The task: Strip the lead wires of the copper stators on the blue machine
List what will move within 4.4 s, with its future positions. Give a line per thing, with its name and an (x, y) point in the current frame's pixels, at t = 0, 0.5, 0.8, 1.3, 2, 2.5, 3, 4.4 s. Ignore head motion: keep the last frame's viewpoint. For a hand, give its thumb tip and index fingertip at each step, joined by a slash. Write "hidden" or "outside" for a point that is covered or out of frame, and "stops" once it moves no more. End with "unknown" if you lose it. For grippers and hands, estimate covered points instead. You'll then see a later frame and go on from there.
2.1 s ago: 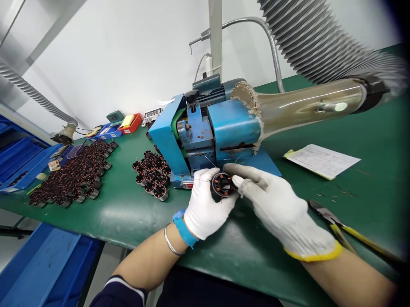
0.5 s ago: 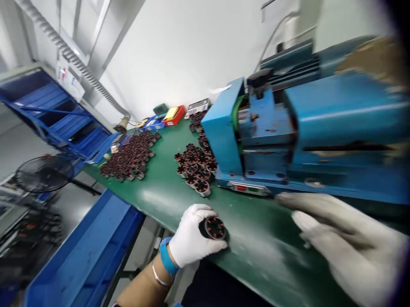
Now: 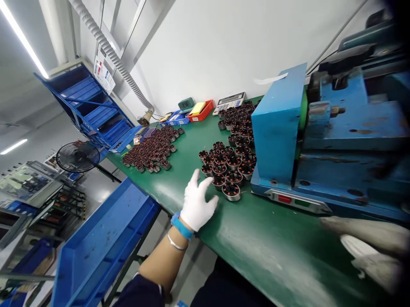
copper-wound stator: (219, 181) (221, 197) (342, 238) outside outside outside outside (365, 215)
left hand: (215, 198)/(211, 179) (214, 205)/(218, 201) (301, 238)/(312, 214) (329, 157)/(309, 175) unknown

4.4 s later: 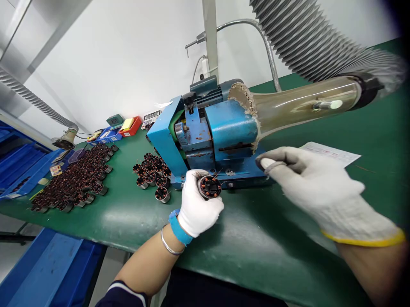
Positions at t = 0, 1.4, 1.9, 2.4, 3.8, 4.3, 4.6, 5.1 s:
copper-wound stator: (209, 188) (231, 181) (229, 167) (226, 170) (228, 163) (217, 182) (210, 177) (216, 183)
left hand: (215, 199)/(208, 178) (247, 192)/(219, 165) (247, 170)/(229, 154) (246, 168)/(225, 156) (244, 161)/(229, 156) (237, 186)/(216, 171) (220, 191)/(209, 165) (224, 189)/(210, 167)
right hand: (252, 165)/(249, 167) (246, 163)/(242, 163) (237, 161)/(230, 154) (236, 163)/(226, 155) (242, 157)/(229, 153) (228, 191)/(224, 166) unknown

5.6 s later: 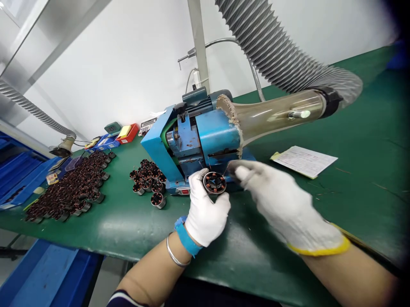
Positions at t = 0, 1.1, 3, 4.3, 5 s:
copper-wound stator: (215, 183) (219, 169) hidden hidden hidden
copper-wound stator: hidden hidden (153, 221) (219, 164) (210, 186)
left hand: (223, 193)/(208, 172) (235, 173)/(212, 161) (152, 209)/(153, 220) (231, 164)/(214, 157) (231, 193)/(206, 174)
right hand: (235, 166)/(231, 163) (223, 169)/(217, 156) (193, 229)/(186, 211) (222, 168)/(222, 159) (210, 205)/(210, 174)

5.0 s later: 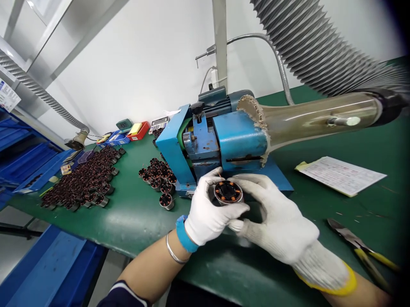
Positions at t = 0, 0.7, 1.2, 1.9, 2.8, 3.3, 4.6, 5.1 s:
copper-wound stator: (227, 194) (224, 193) (228, 196) (227, 193) (237, 177) (244, 176) (229, 204) (236, 207)
left hand: (252, 203)/(223, 179) (234, 202)/(229, 179) (241, 210)/(227, 185) (241, 201)/(221, 176) (243, 183)/(234, 161) (249, 183)/(241, 162) (239, 212)/(229, 192) (246, 214)/(234, 194)
right hand: (227, 215)/(228, 180) (242, 202)/(224, 184) (271, 170)/(261, 168) unknown

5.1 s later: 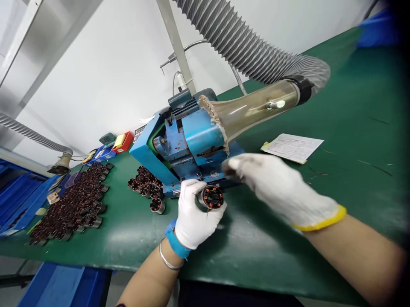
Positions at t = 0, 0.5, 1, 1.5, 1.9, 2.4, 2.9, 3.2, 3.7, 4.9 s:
copper-wound stator: (212, 198) (210, 192) (206, 171) (213, 169) (191, 192) (199, 199) (206, 182) (208, 172) (213, 170) (203, 199)
left hand: (222, 202)/(207, 186) (219, 195)/(205, 182) (211, 174)/(204, 160) (221, 176)/(211, 161) (209, 204)/(192, 182) (208, 213)/(200, 187) (217, 194)/(204, 171) (220, 180)/(205, 160) (228, 181)/(212, 159) (207, 204)/(201, 187)

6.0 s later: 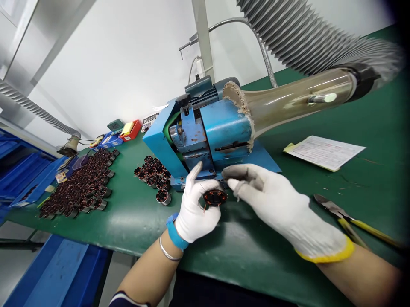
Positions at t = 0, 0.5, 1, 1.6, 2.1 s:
copper-wound stator: (215, 198) (204, 189) (218, 192) (225, 165) (225, 168)
left hand: (213, 204)/(219, 187) (209, 196)/(206, 179) (228, 199)/(212, 183) (238, 172)/(217, 161) (241, 171)/(219, 160)
right hand: (228, 181)/(224, 174) (237, 173)/(236, 160) (245, 163)/(245, 162) (229, 158)/(223, 154) (234, 156)/(224, 152)

